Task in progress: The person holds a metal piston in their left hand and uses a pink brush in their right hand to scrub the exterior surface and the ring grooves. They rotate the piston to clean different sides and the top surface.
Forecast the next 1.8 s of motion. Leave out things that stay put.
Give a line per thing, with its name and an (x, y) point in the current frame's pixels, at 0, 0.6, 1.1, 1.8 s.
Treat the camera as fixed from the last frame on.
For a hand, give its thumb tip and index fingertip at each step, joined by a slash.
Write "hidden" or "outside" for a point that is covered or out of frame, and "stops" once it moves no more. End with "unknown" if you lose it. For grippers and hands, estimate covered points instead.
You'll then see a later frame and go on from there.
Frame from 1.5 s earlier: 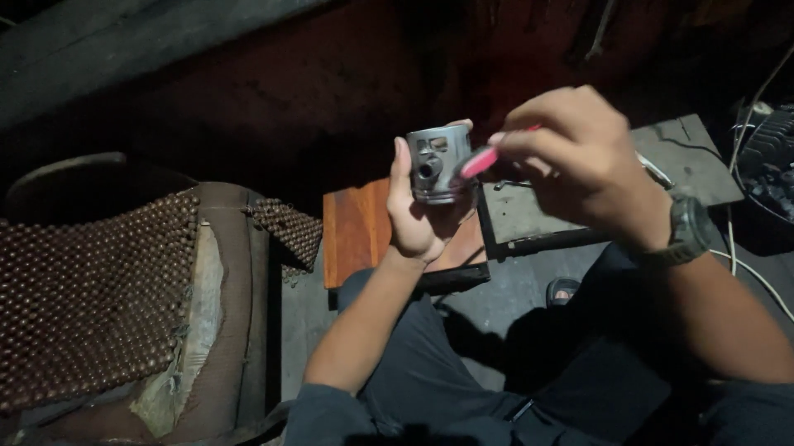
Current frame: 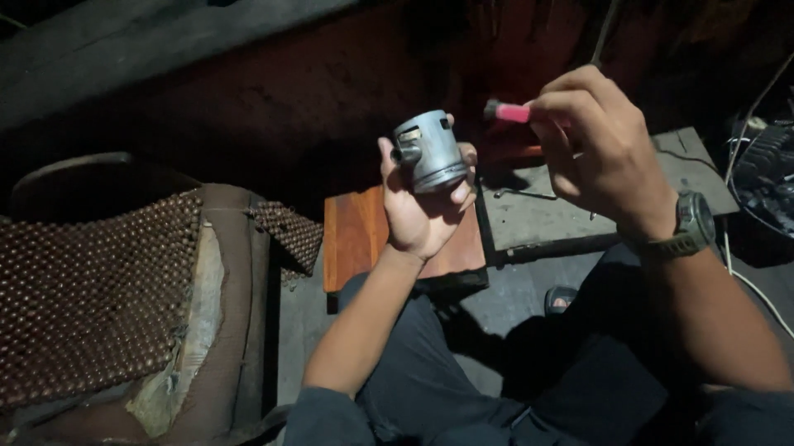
silver metal piston: (429, 151) (441, 164) (450, 165) (422, 192)
pink brush: (511, 113) (515, 143) (539, 154) (498, 179)
left hand: (382, 141)/(451, 122) (403, 196)/(442, 103) (403, 202)/(428, 104) (399, 216)/(424, 148)
right hand: (539, 114)/(538, 108) (464, 219)/(496, 151) (463, 219)/(499, 141) (428, 232)/(448, 169)

